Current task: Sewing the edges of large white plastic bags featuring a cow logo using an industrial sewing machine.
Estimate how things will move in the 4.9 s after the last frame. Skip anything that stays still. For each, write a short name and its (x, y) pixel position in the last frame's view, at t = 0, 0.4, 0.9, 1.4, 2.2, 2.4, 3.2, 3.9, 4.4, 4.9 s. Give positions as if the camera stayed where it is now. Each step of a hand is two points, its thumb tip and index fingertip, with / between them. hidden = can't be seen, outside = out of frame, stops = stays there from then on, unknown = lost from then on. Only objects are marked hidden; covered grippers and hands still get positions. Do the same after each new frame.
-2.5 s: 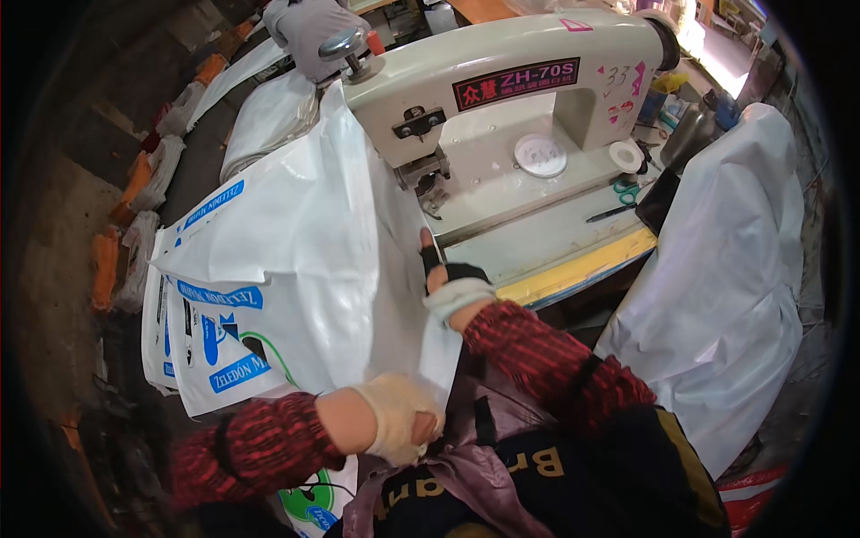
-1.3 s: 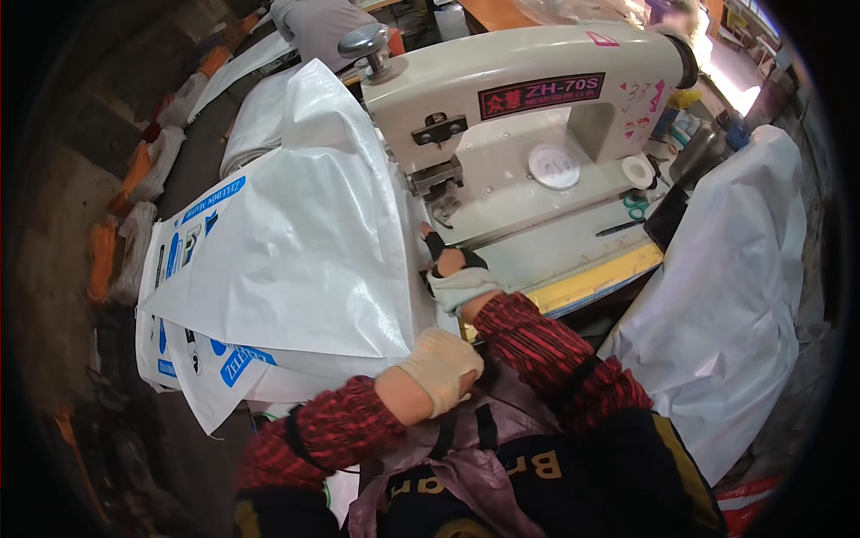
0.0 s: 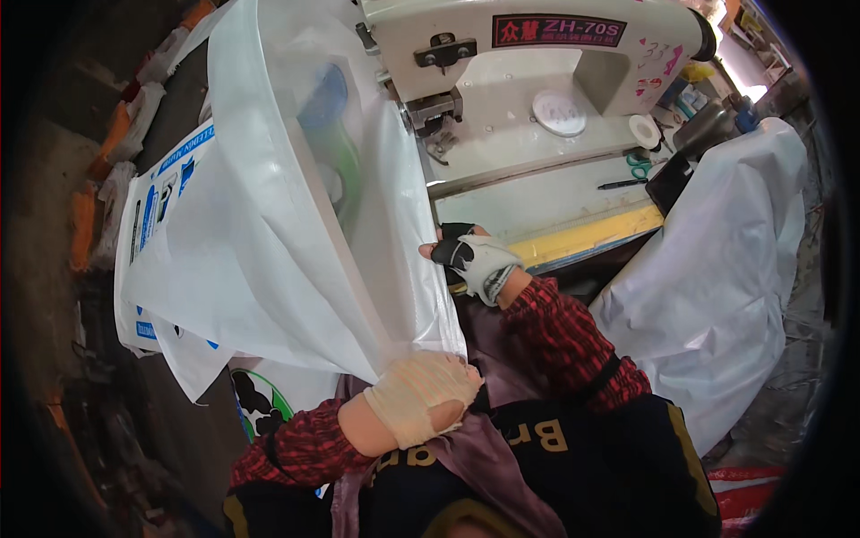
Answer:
white plastic bag with cow logo: (275, 222) (285, 226) (291, 223) (281, 238) (279, 230) (286, 228) (271, 230) (272, 236) (275, 232) (261, 237)
left hand: (462, 399)/(461, 386) (473, 388)/(472, 372) (469, 385)/(439, 352) (468, 409)/(466, 399) (422, 281)/(409, 272) (417, 272)/(399, 268) (383, 292)/(359, 284) (425, 376)/(416, 366) (434, 376)/(420, 371) (343, 355)/(341, 349)
right hand: (441, 233)/(439, 244) (452, 262)/(454, 256) (461, 249)/(463, 252) (468, 303)/(464, 286) (457, 302)/(456, 279) (468, 304)/(456, 277) (450, 307)/(454, 286) (434, 269)/(436, 264) (446, 259)/(438, 247) (415, 289)/(411, 276)

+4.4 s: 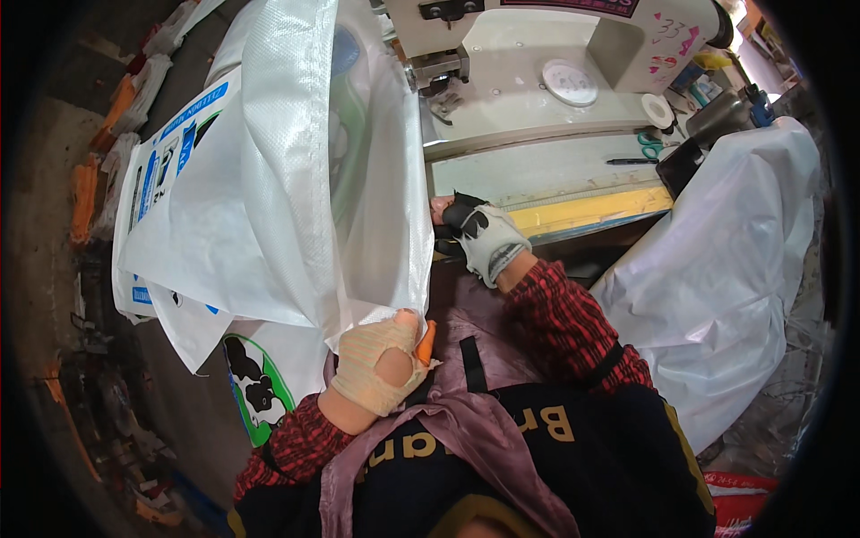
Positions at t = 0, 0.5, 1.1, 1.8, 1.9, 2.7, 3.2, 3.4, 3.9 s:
white plastic bag with cow logo: (266, 186) (252, 192) (266, 173) (272, 183) (274, 185) (276, 185) (279, 162) (268, 140) (214, 108)
left hand: (424, 342)/(410, 337) (330, 317)/(329, 311) (372, 255)/(364, 236) (426, 310)/(417, 305) (429, 326)/(427, 315) (461, 345)/(459, 336) (460, 328)/(461, 328) (455, 226)/(453, 225) (304, 123)/(303, 123)
right hand: (443, 220)/(436, 208) (408, 248)/(405, 236) (398, 278)/(407, 262) (446, 278)/(439, 261) (449, 268)/(442, 240) (441, 229)/(447, 224) (442, 210)/(451, 209) (438, 164)/(447, 165) (470, 176)/(470, 182)

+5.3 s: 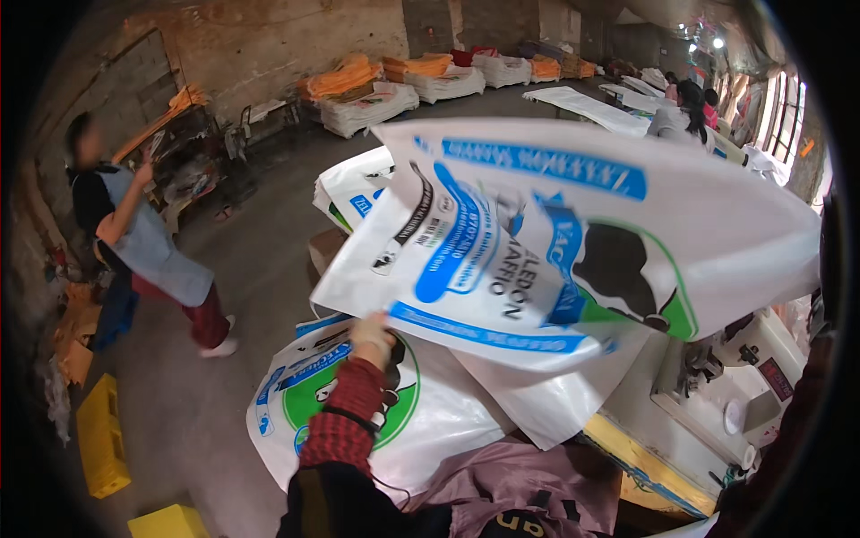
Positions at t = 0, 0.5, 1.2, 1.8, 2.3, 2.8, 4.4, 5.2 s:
white plastic bag with cow logo: (551, 249) (279, 331) (352, 404) (356, 415) (354, 415) (392, 410) (641, 418) (641, 418)
white plastic bag with cow logo: (537, 383) (537, 383) (537, 383) (537, 383) (537, 383) (537, 383) (561, 294) (617, 319)
left hand: (358, 321)/(360, 326) (131, 376)/(148, 366) (273, 504)/(269, 499) (331, 525)/(324, 528) (386, 502)/(380, 493) (450, 440)/(443, 433) (488, 287)/(487, 264) (719, 229)/(722, 214)
right hand: (790, 245)/(786, 237) (571, 294)/(566, 280) (521, 418)/(530, 415) (527, 412)/(536, 408) (524, 411)/(534, 403) (525, 429)/(529, 423) (634, 356)/(640, 352) (625, 421)/(628, 410)

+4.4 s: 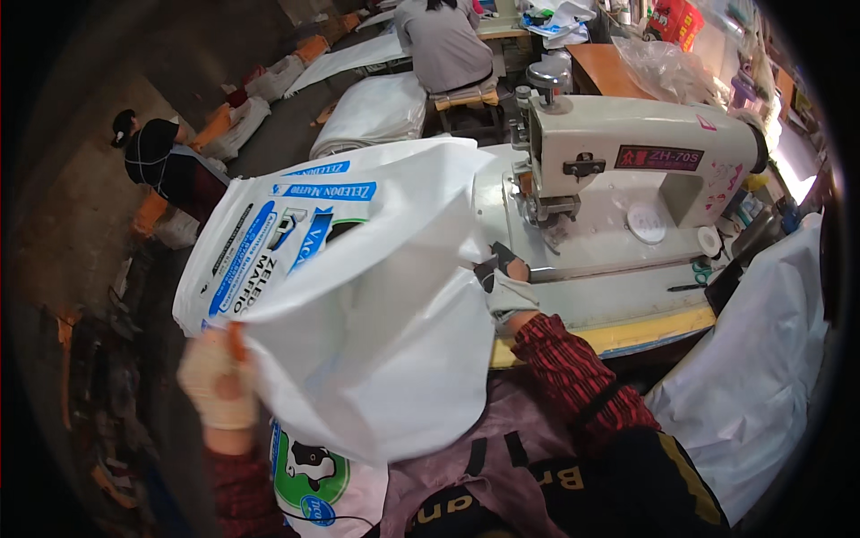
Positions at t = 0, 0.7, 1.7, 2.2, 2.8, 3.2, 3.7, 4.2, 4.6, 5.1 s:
white plastic bag with cow logo: (349, 269) (391, 262) (384, 270) (400, 275) (392, 252) (402, 255) (398, 264) (397, 272) (398, 276) (412, 264)
left hand: (239, 340)/(224, 326) (393, 101)/(389, 78) (465, 240)/(454, 232) (528, 458)/(526, 454) (471, 405)/(461, 397) (495, 437)/(491, 419) (519, 431)/(519, 419) (550, 438)/(548, 428) (566, 430)/(558, 424) (503, 441)/(498, 433)
right hand: (478, 264)/(488, 253) (503, 342)/(498, 327) (526, 313)/(523, 278) (521, 315)/(526, 302) (520, 293)/(518, 275) (524, 364)/(517, 338) (526, 329)/(527, 308) (520, 341)/(526, 323) (525, 349)/(532, 334) (516, 332)/(522, 299)

